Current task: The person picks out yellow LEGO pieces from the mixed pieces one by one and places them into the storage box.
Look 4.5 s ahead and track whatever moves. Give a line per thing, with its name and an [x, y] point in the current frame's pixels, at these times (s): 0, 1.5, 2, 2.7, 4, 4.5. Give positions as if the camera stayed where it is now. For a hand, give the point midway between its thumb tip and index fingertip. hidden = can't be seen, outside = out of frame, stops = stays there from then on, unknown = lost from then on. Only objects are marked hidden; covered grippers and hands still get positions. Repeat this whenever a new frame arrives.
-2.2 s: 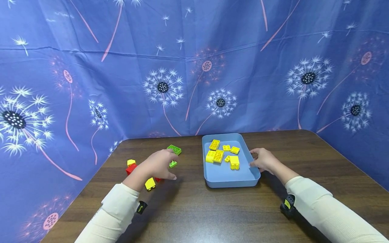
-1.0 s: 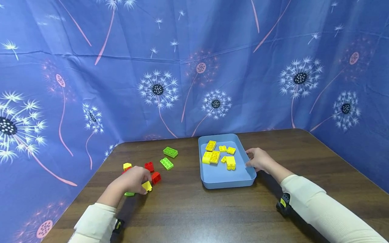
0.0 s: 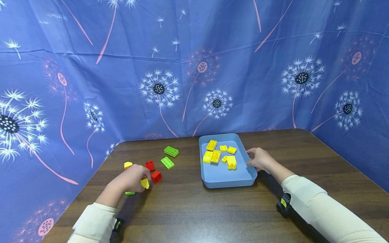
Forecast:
yellow LEGO brick: [145, 183] [176, 160] [187, 159] [207, 157] [239, 152] [240, 157]
left hand: [147, 187] [178, 163] [192, 162] [211, 157] [244, 154] [245, 155]

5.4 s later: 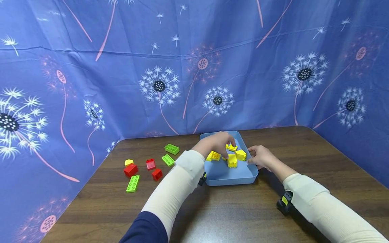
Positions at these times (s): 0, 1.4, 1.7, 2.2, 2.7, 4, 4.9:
left hand: [236, 153] [198, 154] [192, 155] [181, 156] [168, 157] [142, 158] [135, 164]

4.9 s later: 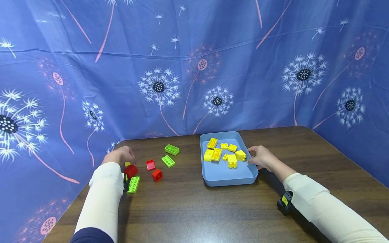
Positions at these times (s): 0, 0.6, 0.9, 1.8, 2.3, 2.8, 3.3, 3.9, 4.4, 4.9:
flat yellow LEGO piece: [128, 164] [127, 165] [127, 165] [144, 150] [152, 147] [162, 147] [178, 149] [198, 150] [210, 155] [218, 164]
left hand: [135, 165] [133, 166] [132, 165] [148, 151] [155, 150] [165, 150] [182, 153] [204, 153] [215, 157] [221, 168]

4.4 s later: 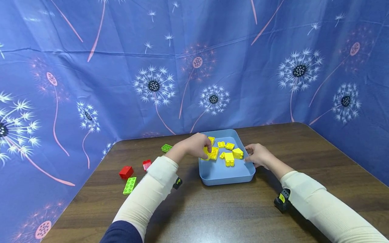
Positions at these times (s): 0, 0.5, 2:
flat yellow LEGO piece: [207, 154] [214, 163] [210, 170]
left hand: [212, 156] [217, 166] unknown

